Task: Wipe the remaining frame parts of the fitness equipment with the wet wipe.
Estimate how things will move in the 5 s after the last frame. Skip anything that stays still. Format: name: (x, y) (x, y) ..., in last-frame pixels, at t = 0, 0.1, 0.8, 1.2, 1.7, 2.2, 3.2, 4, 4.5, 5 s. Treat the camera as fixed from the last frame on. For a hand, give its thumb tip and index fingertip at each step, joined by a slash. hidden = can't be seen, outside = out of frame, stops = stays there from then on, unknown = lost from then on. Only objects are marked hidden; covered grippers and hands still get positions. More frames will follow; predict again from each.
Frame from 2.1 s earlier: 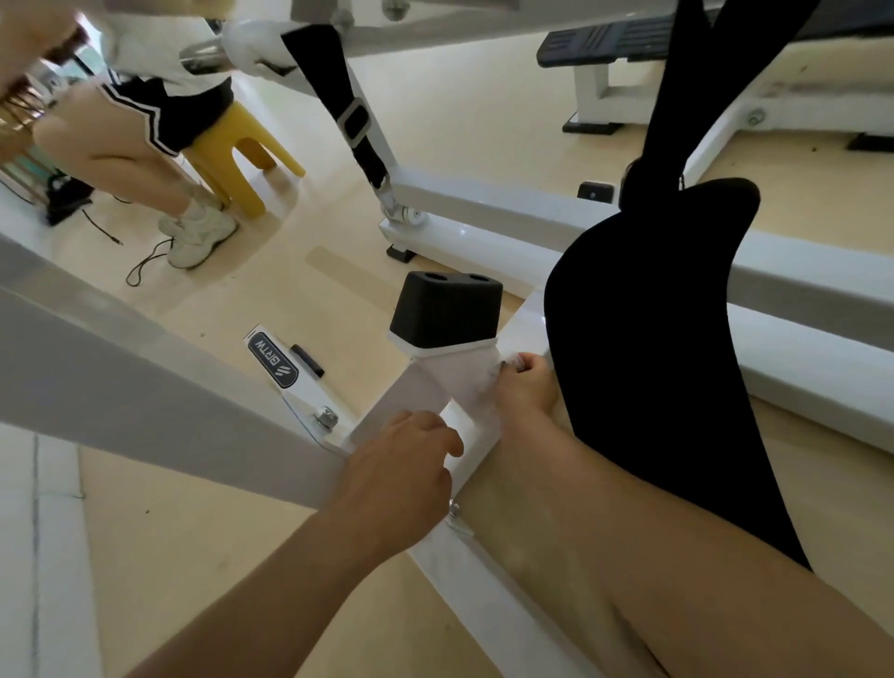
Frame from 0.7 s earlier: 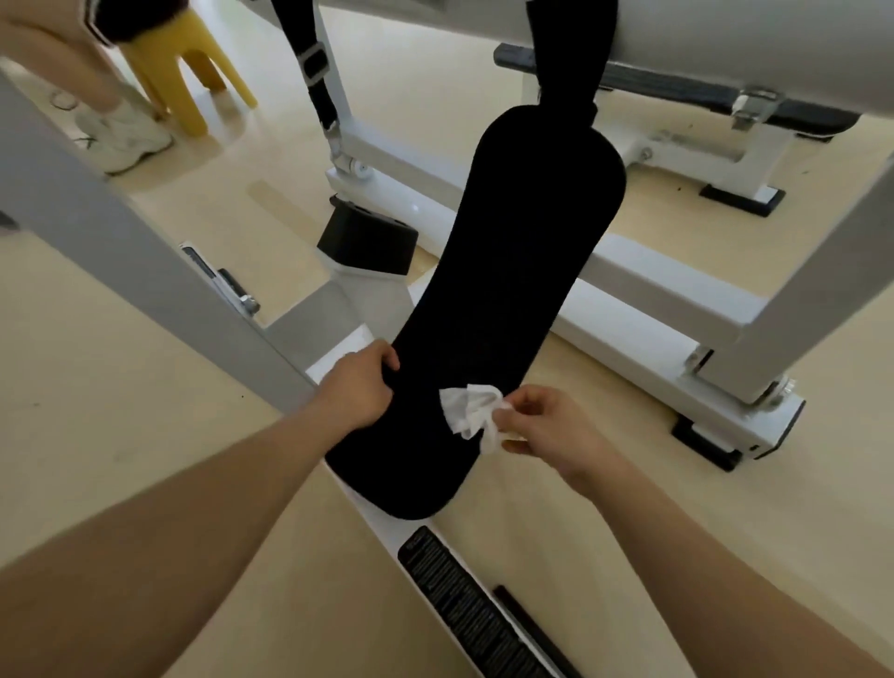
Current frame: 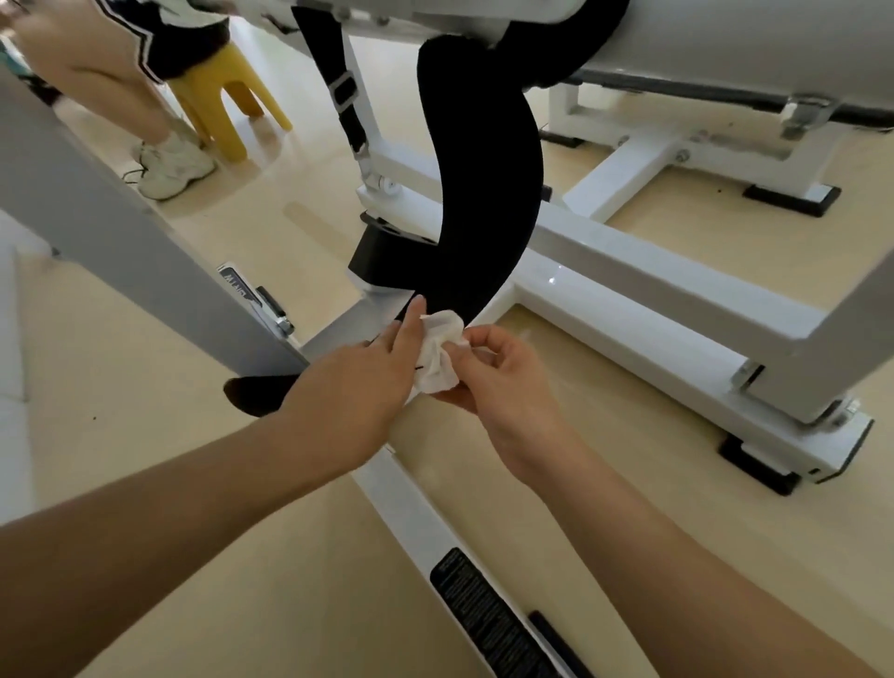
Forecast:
white wet wipe: (439, 350) (433, 362) (618, 348) (638, 260) (706, 273) (695, 269) (621, 305) (728, 373) (786, 418) (841, 441)
black padded belt with strap: (468, 266) (466, 267) (458, 358) (466, 364) stops
left hand: (379, 386)/(421, 289) (366, 404)/(413, 306) (480, 460)/(483, 474) (643, 355)/(651, 303) (670, 343)/(695, 265) (679, 328)/(745, 262) (621, 317)/(626, 297) (735, 399)/(733, 389) (804, 456)/(817, 457) (826, 478)/(855, 463)
right hand: (447, 342)/(439, 350) (441, 357)/(436, 367) (640, 346)/(640, 343) (651, 300)/(653, 245) (686, 352)/(702, 279) (697, 352)/(690, 286) (777, 459)/(741, 433) (781, 475)/(768, 452) (811, 448)/(832, 461) (871, 460)/(847, 443)

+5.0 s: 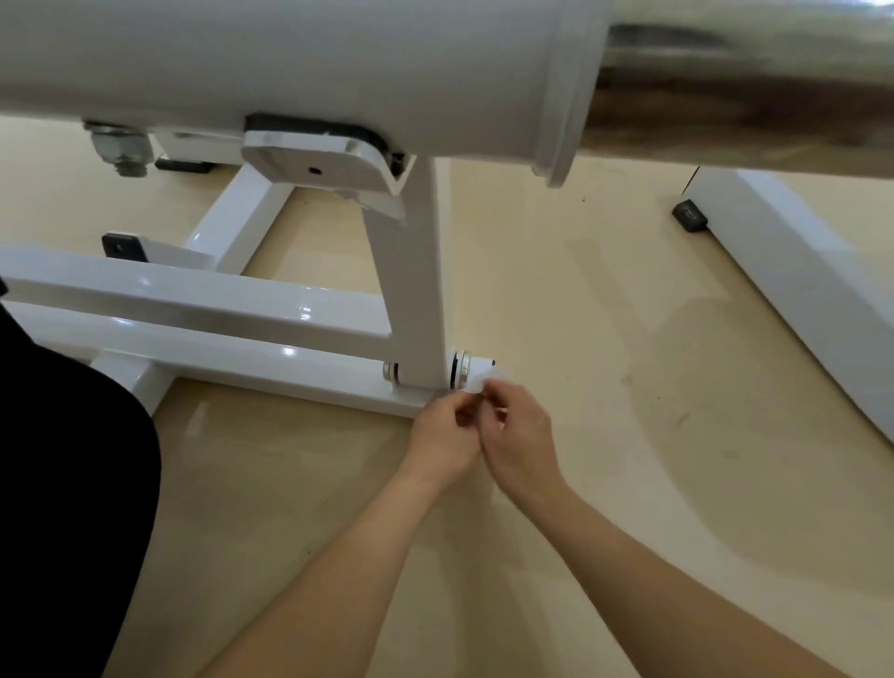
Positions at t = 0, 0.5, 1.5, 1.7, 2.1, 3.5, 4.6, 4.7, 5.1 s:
white wet wipe: (475, 393) (479, 386) (425, 431) (448, 450) (454, 426) (398, 300) (251, 229) (200, 107) (161, 116)
left hand: (477, 429)/(491, 404) (424, 454)/(447, 422) (402, 476)/(413, 424) (423, 468)/(441, 420) (430, 453)/(430, 418) (392, 304)/(382, 296) (298, 267)/(254, 244) (221, 159)/(154, 92) (156, 124)/(134, 92)
right hand: (491, 401)/(480, 391) (483, 456)/(470, 419) (438, 467)/(422, 442) (478, 468)/(455, 444) (476, 425)/(467, 423) (418, 295)/(432, 290) (264, 264)/(230, 250) (267, 195)/(223, 116) (231, 163)/(209, 116)

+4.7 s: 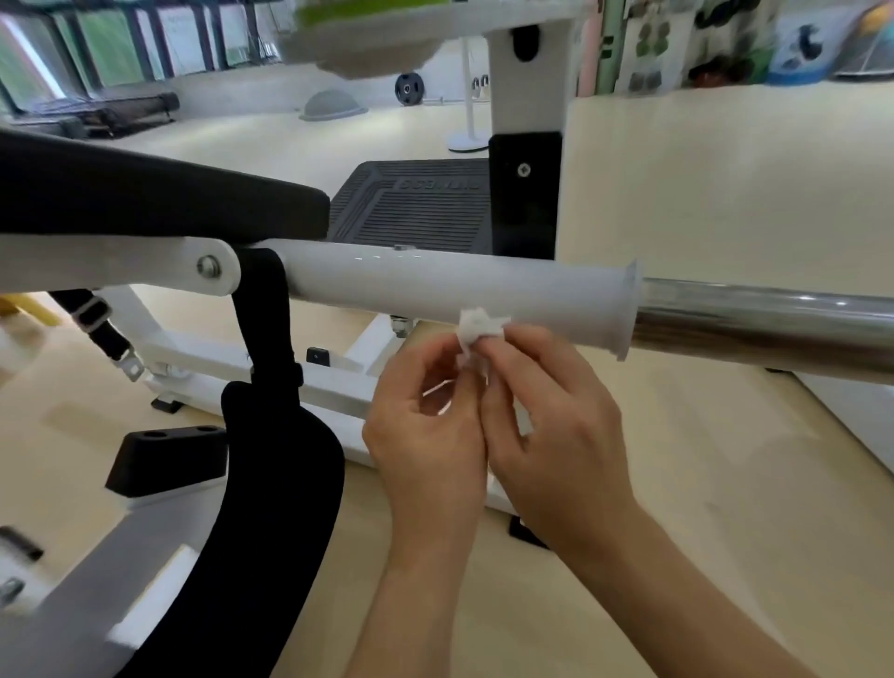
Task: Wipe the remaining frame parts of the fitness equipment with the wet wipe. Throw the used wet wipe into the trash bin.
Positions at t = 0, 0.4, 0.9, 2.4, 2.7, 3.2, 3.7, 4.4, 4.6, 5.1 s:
white wet wipe: (478, 333) (441, 322) (484, 304) hidden hidden hidden hidden hidden hidden hidden
left hand: (476, 347)/(480, 338) (433, 322)/(441, 318) (460, 305)/(476, 292) unknown
right hand: (493, 362)/(480, 332) (467, 342)/(456, 320) (492, 338)/(489, 324) outside unknown

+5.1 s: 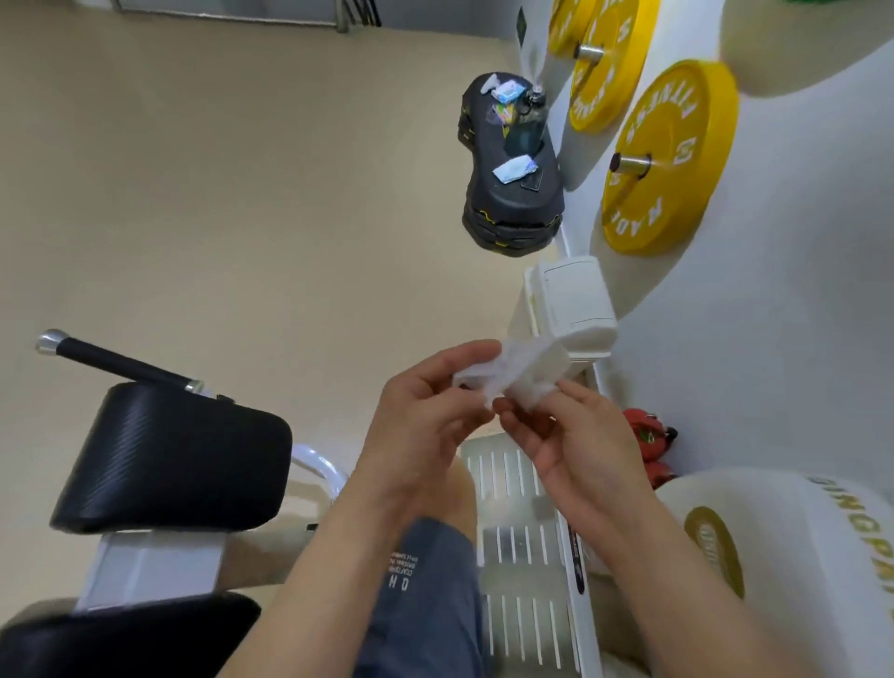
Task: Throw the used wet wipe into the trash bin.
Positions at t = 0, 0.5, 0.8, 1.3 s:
white wet wipe: (517, 372) (475, 203) (489, 182) (566, 270)
left hand: (489, 408)/(506, 360) (470, 211)/(476, 201) (487, 182)/(483, 180) (539, 259)/(559, 253)
right hand: (520, 401)/(501, 387) (473, 207)/(471, 212) (491, 186)/(487, 186) (567, 274)/(567, 266)

